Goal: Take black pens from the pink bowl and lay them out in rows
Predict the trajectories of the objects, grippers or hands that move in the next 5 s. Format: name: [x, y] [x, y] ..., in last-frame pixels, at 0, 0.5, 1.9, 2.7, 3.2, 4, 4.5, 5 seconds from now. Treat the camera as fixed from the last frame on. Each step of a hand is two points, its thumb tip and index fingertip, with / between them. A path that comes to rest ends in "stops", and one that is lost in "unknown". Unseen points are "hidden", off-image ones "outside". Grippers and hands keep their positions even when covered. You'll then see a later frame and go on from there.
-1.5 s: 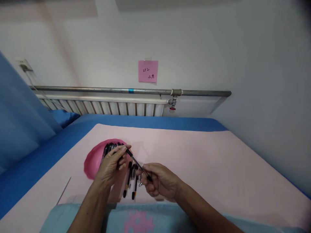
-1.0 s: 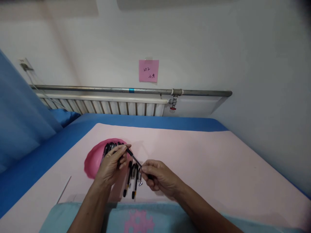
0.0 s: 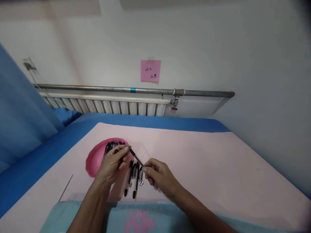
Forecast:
clear pen barrel with black ends: [141, 164] [149, 166] [142, 181] stops
thin black ink refill: hidden [105, 145] [137, 168] [147, 180] [148, 181] [144, 183] stops
clear and black pen cap: [102, 156] [93, 153] hidden [129, 158] [129, 158] [126, 157] [125, 156] [133, 168]
left hand: [129, 147]/[128, 148] [98, 141]/[95, 141] [130, 148]/[128, 150] [141, 153]/[141, 156] [141, 154]/[142, 156] [143, 157]/[147, 155] [136, 151]/[137, 153] [139, 155]/[141, 153]
right hand: [143, 167]/[146, 171] [153, 170]/[152, 173] [144, 170]/[144, 175] [147, 177]/[146, 160] [148, 177]/[143, 169] [145, 170]/[139, 165] [151, 186]/[152, 191] [148, 176]/[147, 181]

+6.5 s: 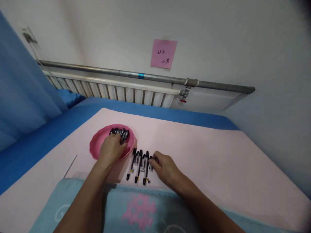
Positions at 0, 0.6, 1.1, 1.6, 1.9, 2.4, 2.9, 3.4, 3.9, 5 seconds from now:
clear pen barrel with black ends: hidden hidden [131, 136] [156, 149] [155, 158] [155, 165] [150, 158] [149, 157] [151, 156] [153, 158]
clear and black pen cap: hidden hidden [136, 129] [161, 137] [148, 141] [122, 143] [130, 151] [130, 151] hidden [132, 152]
left hand: [124, 141]/[122, 142] [126, 144]/[123, 144] [131, 139]/[131, 140] [159, 150]/[157, 152] [149, 141]/[150, 141] [129, 132]/[127, 130] [141, 137]/[143, 137] [140, 136]/[141, 136] [140, 136]/[142, 135] [143, 137]/[144, 137]
right hand: [151, 159]/[155, 164] [152, 160]/[154, 163] [153, 159]/[155, 162] [157, 148]/[152, 149] [154, 152]/[151, 158] [151, 157]/[150, 163] [152, 156]/[146, 161] [151, 157]/[148, 161] [153, 152]/[149, 160] [151, 154]/[152, 155]

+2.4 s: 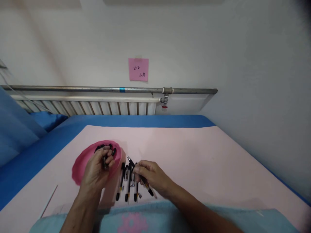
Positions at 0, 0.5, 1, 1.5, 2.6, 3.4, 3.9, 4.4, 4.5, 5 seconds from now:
clear pen barrel with black ends: [141, 177] [135, 171] [133, 170] [135, 169] [137, 170] [139, 169] [148, 178] [144, 180] [143, 179] [141, 180]
thin black ink refill: hidden hidden hidden hidden hidden hidden [121, 160] [124, 163] [124, 163] [128, 170]
clear and black pen cap: [104, 162] [113, 168] [113, 168] hidden [115, 169] [118, 168] [105, 163] [110, 164] [111, 164] [117, 168]
left hand: [111, 148]/[109, 147] [123, 151]/[126, 151] [122, 150]/[124, 150] [122, 150]/[124, 149] [124, 151]/[127, 150] [125, 152]/[124, 152] [111, 147]/[108, 149] [118, 149]/[115, 150] [118, 149]/[116, 150] [126, 153]/[123, 156]
right hand: [135, 169]/[135, 176] [135, 168]/[131, 175] [134, 170]/[133, 174] [136, 164]/[133, 173] [134, 167]/[136, 168] [136, 166]/[137, 170] [146, 169]/[144, 166] [144, 171]/[142, 168] [144, 171]/[142, 169] [144, 172]/[142, 172]

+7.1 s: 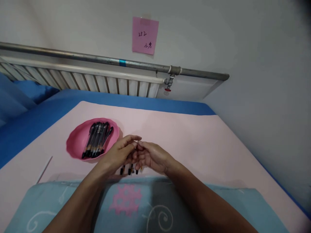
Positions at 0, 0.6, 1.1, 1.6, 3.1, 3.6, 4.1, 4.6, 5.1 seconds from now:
clear pen barrel with black ends: hidden hidden hidden hidden hidden [122, 131] [138, 153] [137, 151] [138, 150]
clear and black pen cap: hidden hidden [130, 144] [145, 147] [145, 153] stops
clear and black pen cap: hidden hidden hidden hidden hidden [127, 117] [131, 134] [121, 133] [115, 147]
left hand: [139, 143]/[141, 139] [133, 142]/[134, 138] [133, 137]/[135, 132] [127, 130]/[128, 127] [111, 140]/[105, 140] [123, 133]/[121, 138] [126, 129]/[132, 128] [117, 126]/[120, 123] [124, 129]/[127, 129]
right hand: [139, 141]/[135, 150] [147, 162]/[143, 163] [137, 154]/[136, 155] [146, 151]/[144, 148] [148, 147]/[146, 145] [146, 138]/[142, 139] [138, 148]/[138, 152] [134, 149]/[132, 156] [135, 148]/[132, 154]

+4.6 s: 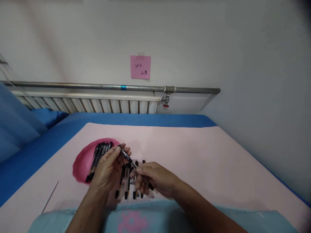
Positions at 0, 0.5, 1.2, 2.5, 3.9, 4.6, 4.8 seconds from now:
clear pen barrel with black ends: [139, 172] [140, 171] [139, 172] [136, 171] [162, 169] [160, 178] [156, 179]
thin black ink refill: hidden hidden hidden hidden [117, 154] [142, 179] [141, 179]
clear and black pen cap: [124, 153] [118, 168] [116, 171] hidden [102, 160] [125, 170] [125, 170]
left hand: [120, 147]/[122, 144] [126, 149]/[129, 149] [126, 151]/[129, 150] [125, 149]/[127, 149] [108, 144]/[108, 148] [134, 154]/[131, 160] [134, 154]/[131, 161]
right hand: [136, 170]/[134, 177] [137, 168]/[135, 175] [136, 169]/[138, 178] [136, 165]/[134, 172] [162, 167]/[162, 173] [159, 176]/[157, 170] [156, 176]/[154, 169]

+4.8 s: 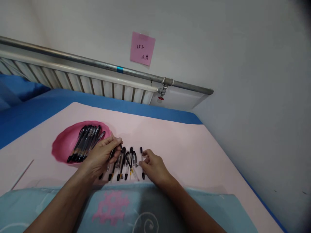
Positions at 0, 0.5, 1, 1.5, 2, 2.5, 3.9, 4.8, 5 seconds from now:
clear pen barrel with black ends: [142, 163] [138, 165] [138, 164] [138, 165] [136, 165] stops
thin black ink refill: [128, 162] [128, 162] [128, 162] [128, 162] [128, 162] [131, 163] [140, 166] [139, 164] hidden
left hand: [124, 139]/[120, 145] [123, 138]/[120, 144] [123, 139]/[120, 144] [124, 139]/[120, 145] [125, 140]/[121, 145] [130, 145]/[127, 152] [128, 144]/[127, 151] [130, 146]/[128, 152] [136, 151]/[134, 157]
right hand: [142, 162]/[141, 155] [142, 164]/[137, 163] [141, 168]/[136, 166] [140, 167]/[137, 166] [139, 166]/[136, 165] [133, 165]/[132, 171] [141, 166]/[137, 158] [140, 164]/[138, 162] [136, 161]/[135, 163]

